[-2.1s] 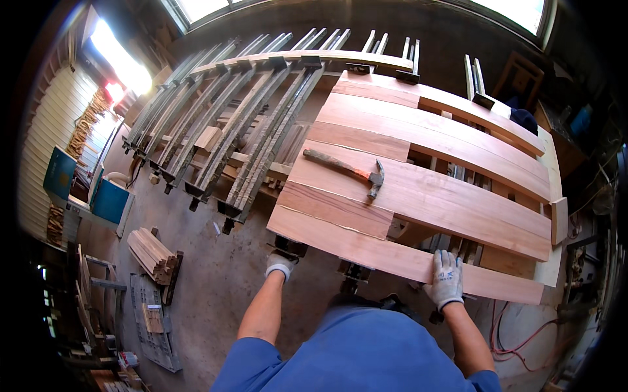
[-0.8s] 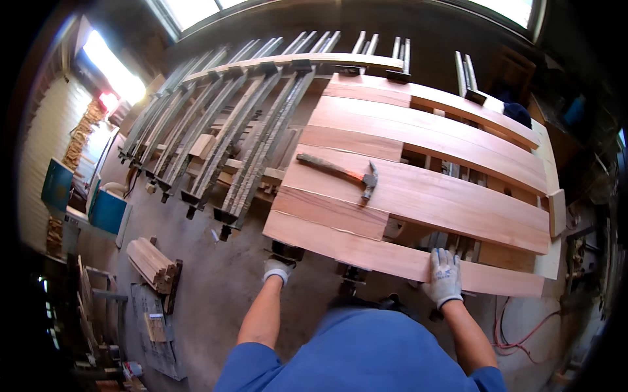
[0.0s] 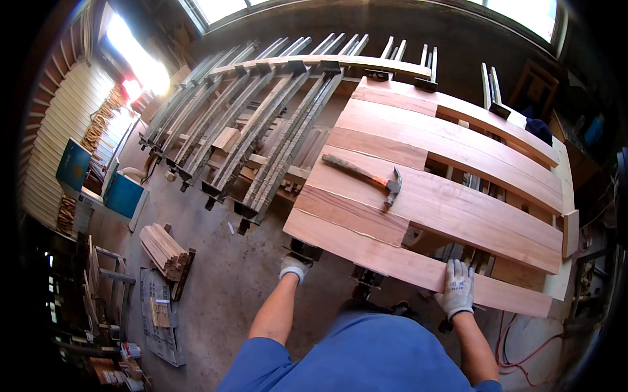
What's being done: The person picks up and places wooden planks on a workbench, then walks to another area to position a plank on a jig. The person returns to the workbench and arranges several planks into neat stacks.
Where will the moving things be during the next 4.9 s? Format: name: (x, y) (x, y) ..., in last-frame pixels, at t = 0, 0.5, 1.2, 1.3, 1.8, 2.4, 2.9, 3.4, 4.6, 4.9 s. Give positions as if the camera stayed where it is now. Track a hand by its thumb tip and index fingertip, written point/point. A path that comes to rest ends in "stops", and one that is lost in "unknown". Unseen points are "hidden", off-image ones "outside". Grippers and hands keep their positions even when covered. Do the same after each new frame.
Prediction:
left hand: (310, 261)/(302, 256) (310, 262)/(301, 256) (310, 262)/(300, 255) (308, 263)/(299, 255) (308, 263)/(298, 255) (308, 262)/(298, 256) (308, 262)/(298, 255) (308, 262)/(298, 256) (293, 259)/(287, 258) (294, 248)/(290, 251)

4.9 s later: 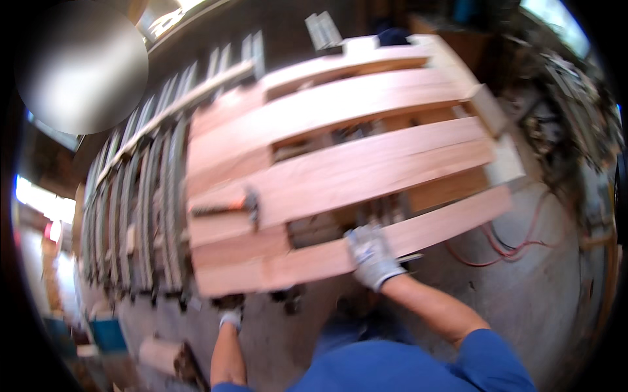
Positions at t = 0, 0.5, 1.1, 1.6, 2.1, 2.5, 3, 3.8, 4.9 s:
left hand: (237, 293)/(236, 297) (234, 282)/(235, 284) (326, 316)/(322, 311) (410, 298)/(405, 299) (431, 296)/(424, 295) (527, 255)/(527, 250) (518, 284)/(515, 282) (565, 253)/(564, 254) (571, 265)/(569, 264)
right hand: (359, 254)/(354, 236) (337, 311)/(343, 288) (412, 381)/(406, 388) (462, 360)/(457, 362) (457, 371)/(453, 372) (494, 356)/(487, 358) (530, 342)/(525, 344) (547, 327)/(543, 331) (567, 312)/(565, 313)

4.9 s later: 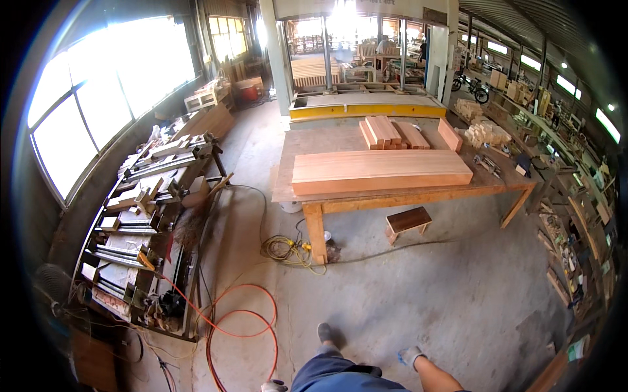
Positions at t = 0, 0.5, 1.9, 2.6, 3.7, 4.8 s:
short wooden plank: (376, 128) (376, 128) (376, 128) (376, 128) (371, 136) (326, 153)
short wooden plank: (384, 128) (384, 128) (384, 128) (384, 128) (377, 135) (332, 145)
left hand: (287, 388)/(286, 388) (288, 328)/(289, 327) (325, 187)/(318, 183) (333, 175)/(323, 168) stops
right hand: (398, 352)/(398, 355) (401, 345)/(401, 349) (395, 195)/(404, 181) (393, 189)/(404, 179) (376, 160)/(392, 154) (337, 166)/(346, 162)

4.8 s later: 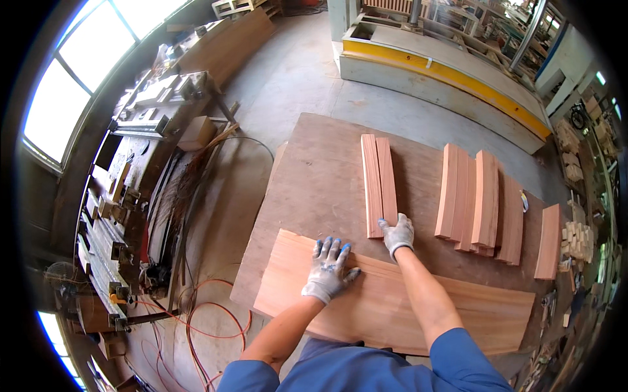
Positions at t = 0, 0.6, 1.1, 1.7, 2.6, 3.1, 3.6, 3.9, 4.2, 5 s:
short wooden plank: (447, 191) (447, 191) (447, 191) (447, 191) (447, 191) (447, 191) (447, 191) (447, 191) (447, 191) (428, 181)
right hand: (380, 222)/(400, 214) (383, 239)/(396, 220) (398, 229)/(397, 222) (364, 232)/(383, 225) (399, 211)/(376, 218) (381, 217)/(377, 231) (374, 226)/(411, 205) (358, 222)/(392, 204) (391, 217)/(418, 202) (409, 221)/(421, 218)

